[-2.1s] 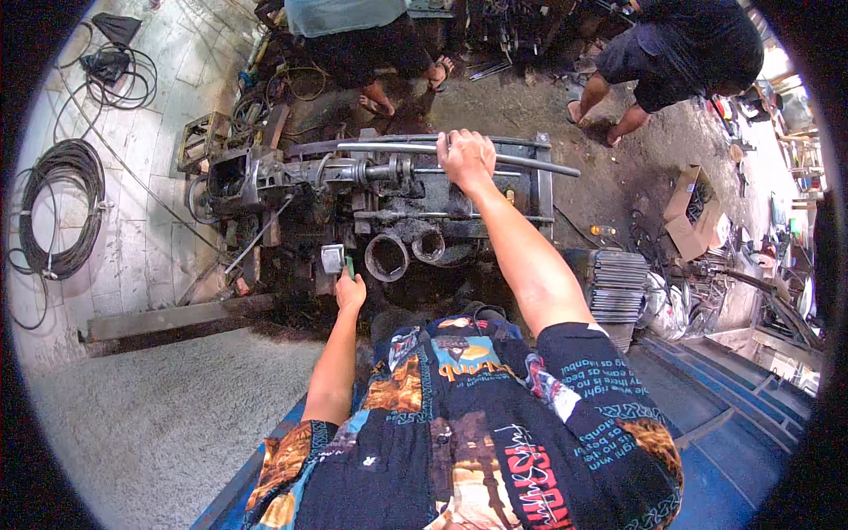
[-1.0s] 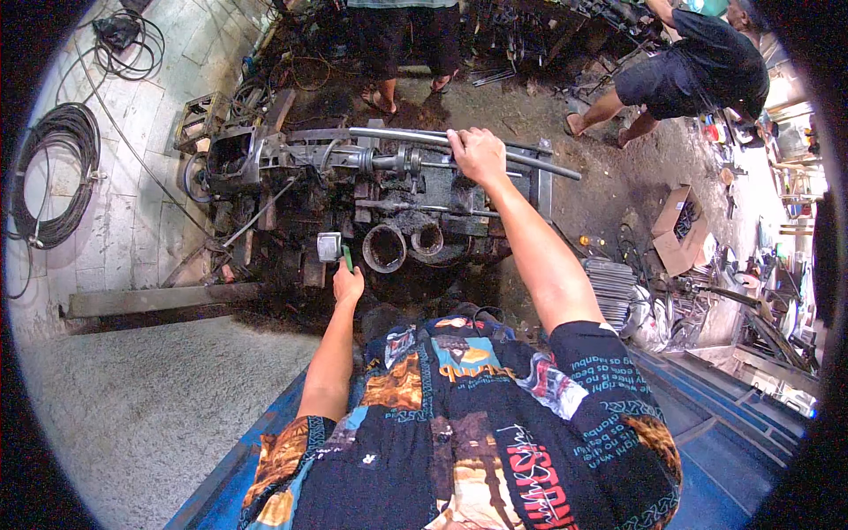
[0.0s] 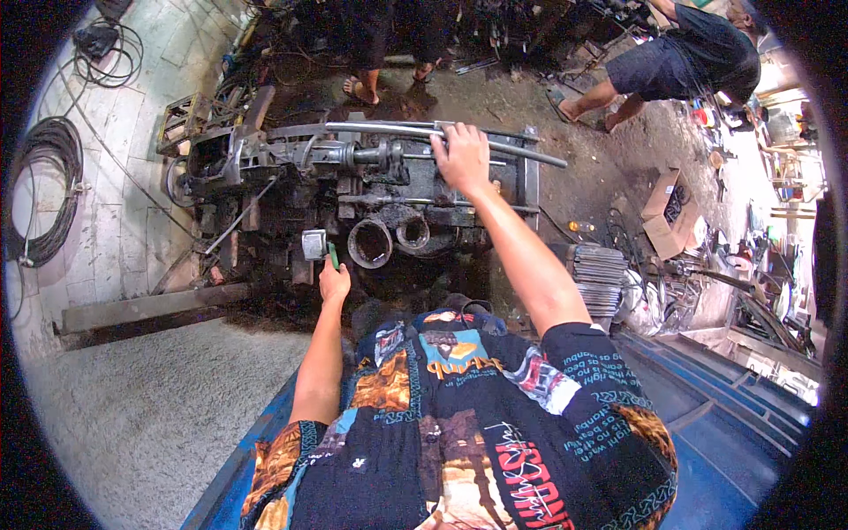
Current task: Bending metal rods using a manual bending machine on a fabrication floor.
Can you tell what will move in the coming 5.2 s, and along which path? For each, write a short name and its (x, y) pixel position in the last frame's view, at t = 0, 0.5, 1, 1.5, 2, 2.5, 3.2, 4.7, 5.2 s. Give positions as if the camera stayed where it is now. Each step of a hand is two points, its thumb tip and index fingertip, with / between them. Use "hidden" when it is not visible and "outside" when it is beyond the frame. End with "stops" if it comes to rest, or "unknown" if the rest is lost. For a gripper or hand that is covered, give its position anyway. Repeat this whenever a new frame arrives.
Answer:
small brush with red-tipped handle: (496, 188) (496, 188) (488, 199) (486, 221) (410, 165) (494, 231) (494, 210) stops
left hand: (343, 264)/(328, 253) (340, 268)/(326, 255) (341, 269)/(326, 255) (340, 271)/(325, 257) (342, 267)/(328, 254) (342, 268)/(326, 256) (342, 266)/(328, 256) (351, 273)/(344, 273) (284, 266)/(279, 261)
right hand: (433, 142)/(447, 129) (486, 223)/(498, 218) (480, 221)/(500, 220) (482, 232)/(486, 239) (414, 187)/(423, 184) (494, 249)/(501, 241) (448, 203)/(453, 192) (429, 120)/(442, 126) (382, 131)/(395, 113)

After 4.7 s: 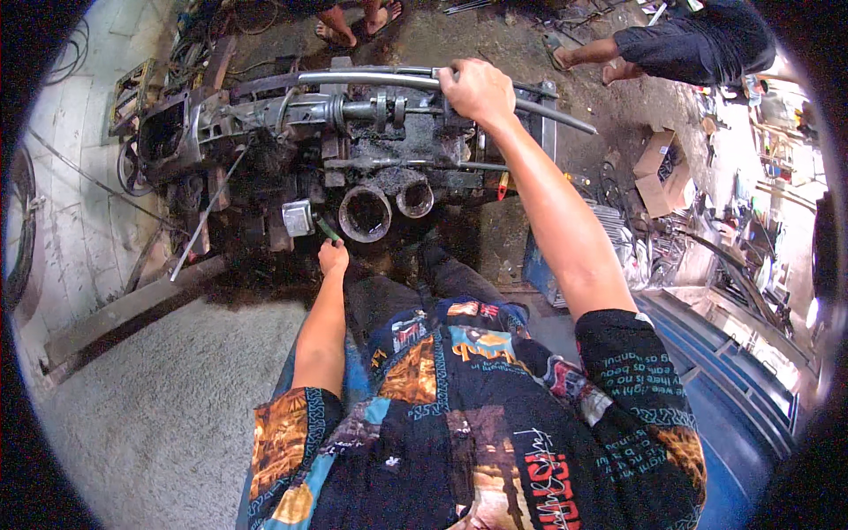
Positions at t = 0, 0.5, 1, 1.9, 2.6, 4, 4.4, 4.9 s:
thin steel lever rod: (207, 212) (207, 212) (222, 211) (211, 235) (162, 211) (166, 191) (169, 185) (157, 134)
dark metal handwheel: (131, 168) (131, 168) (131, 168) (131, 168) (131, 168) (145, 157) stops
left hand: (340, 241)/(331, 241) (266, 249)/(259, 242) (215, 219)/(213, 208) (197, 210)/(195, 201) (216, 205)/(214, 181) (149, 155)/(142, 156) stops
right hand: (443, 70)/(456, 77) (386, 83)/(403, 60) (241, 171)/(267, 173) (226, 169)/(220, 172) (195, 178)/(207, 167) (197, 159)/(199, 173) (204, 160)/(218, 158) (203, 117)/(218, 114)

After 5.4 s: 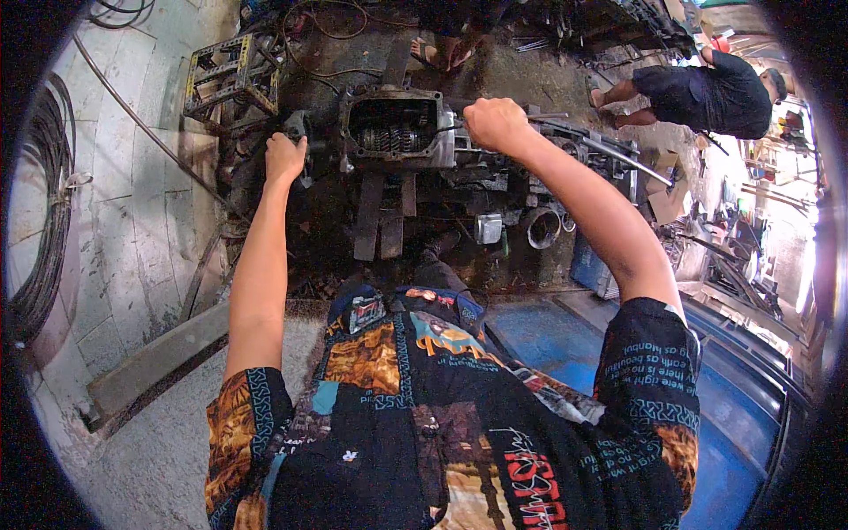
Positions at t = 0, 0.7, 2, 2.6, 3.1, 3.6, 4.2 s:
thin steel lever rod: (488, 126) (483, 171) (543, 223) (544, 223) (531, 197) (524, 217) (528, 224)
left hand: (303, 138)/(279, 139) (306, 152)/(285, 151) (385, 210)/(367, 188) (375, 197)/(368, 186) (372, 190)/(360, 176) (384, 197)/(368, 180) (469, 175)/(468, 155)
right hand: (475, 123)/(480, 124) (463, 165)/(477, 172) (536, 212)/(534, 214) (535, 210)/(534, 212) (516, 188)/(513, 188) (509, 201)/(522, 190) (607, 178)/(615, 173)

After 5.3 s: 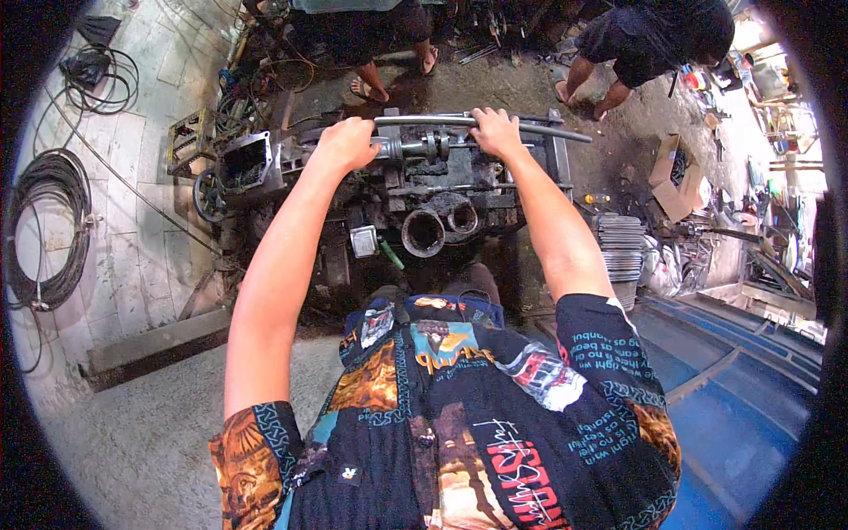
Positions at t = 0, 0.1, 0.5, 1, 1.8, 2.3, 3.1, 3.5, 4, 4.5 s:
green-handled switch lever: (390, 253) (390, 253) (390, 253) (380, 255) (378, 245) stops
left hand: (377, 146)/(367, 134) (380, 156)/(367, 148) (387, 239)/(374, 240) (388, 253)/(392, 263) (382, 252)/(379, 251) (381, 251)/(370, 245) stops
right hand: (472, 133)/(474, 116) (471, 133)/(471, 117) (475, 133)/(472, 119) (477, 130)/(480, 119) (481, 126)/(482, 119) (487, 133)/(487, 115) (495, 135)/(489, 119) stops

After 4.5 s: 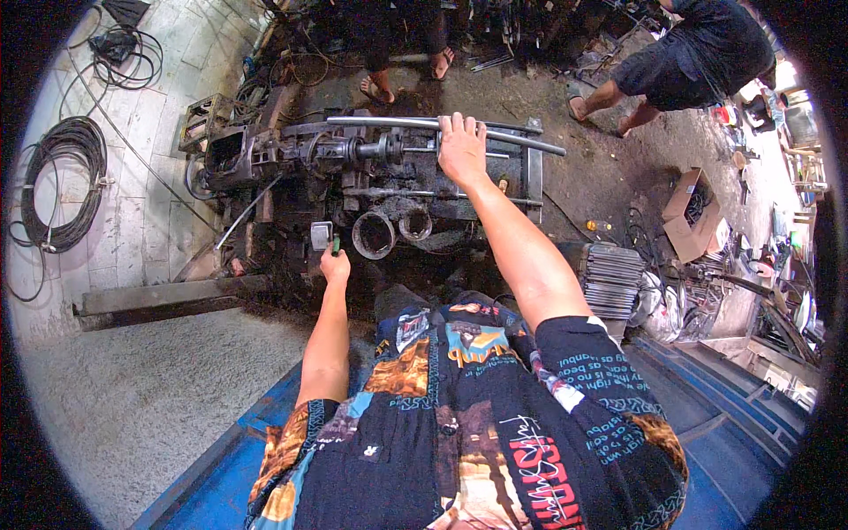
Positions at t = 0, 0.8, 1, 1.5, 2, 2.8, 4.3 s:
right hand: (450, 137)/(448, 120) (452, 137)/(450, 119) (454, 138)/(451, 121) (456, 136)/(455, 123) (456, 136)/(458, 123) (458, 135)/(462, 124) (461, 136)/(469, 124)

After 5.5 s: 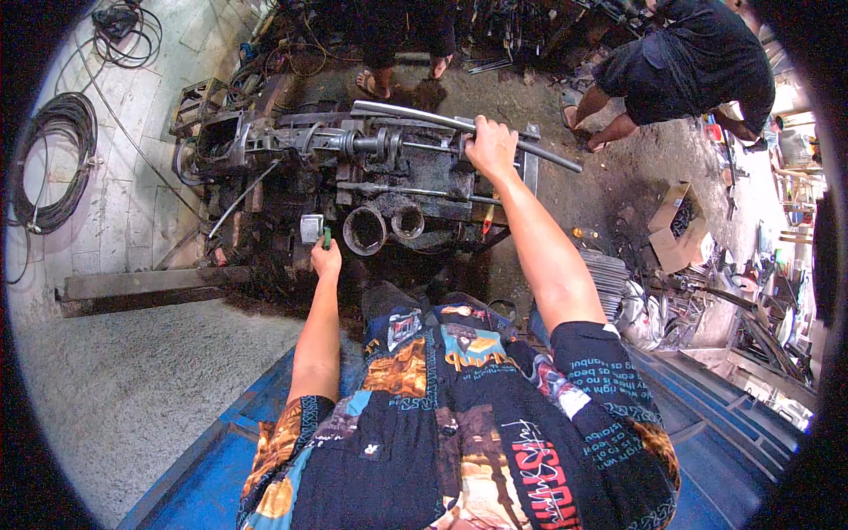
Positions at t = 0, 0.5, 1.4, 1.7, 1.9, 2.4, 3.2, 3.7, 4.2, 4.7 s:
long grey metal pipe: (472, 129) (473, 126) (488, 134) (488, 134) (483, 134) (491, 138) (441, 154) (490, 148) (494, 133) (489, 130)
green-handled switch lever: (327, 237) (334, 248) (340, 251) stops
left hand: (330, 240)/(322, 236) (344, 262)/(343, 264) (404, 134)/(399, 106) (413, 118)/(408, 111) (407, 124)/(400, 120) (405, 124)/(398, 121) (422, 229)/(413, 231) (319, 254)/(331, 248) (334, 241)/(345, 236) (346, 244)/(354, 242)
right hand: (470, 137)/(479, 127) (473, 139)/(485, 126) (538, 160)/(544, 156) (547, 164)/(554, 161) (547, 163)/(554, 160) (545, 164)/(553, 159) (475, 67)/(485, 56) (447, 183)/(465, 179) (483, 141)/(483, 125) (474, 139)/(484, 128)

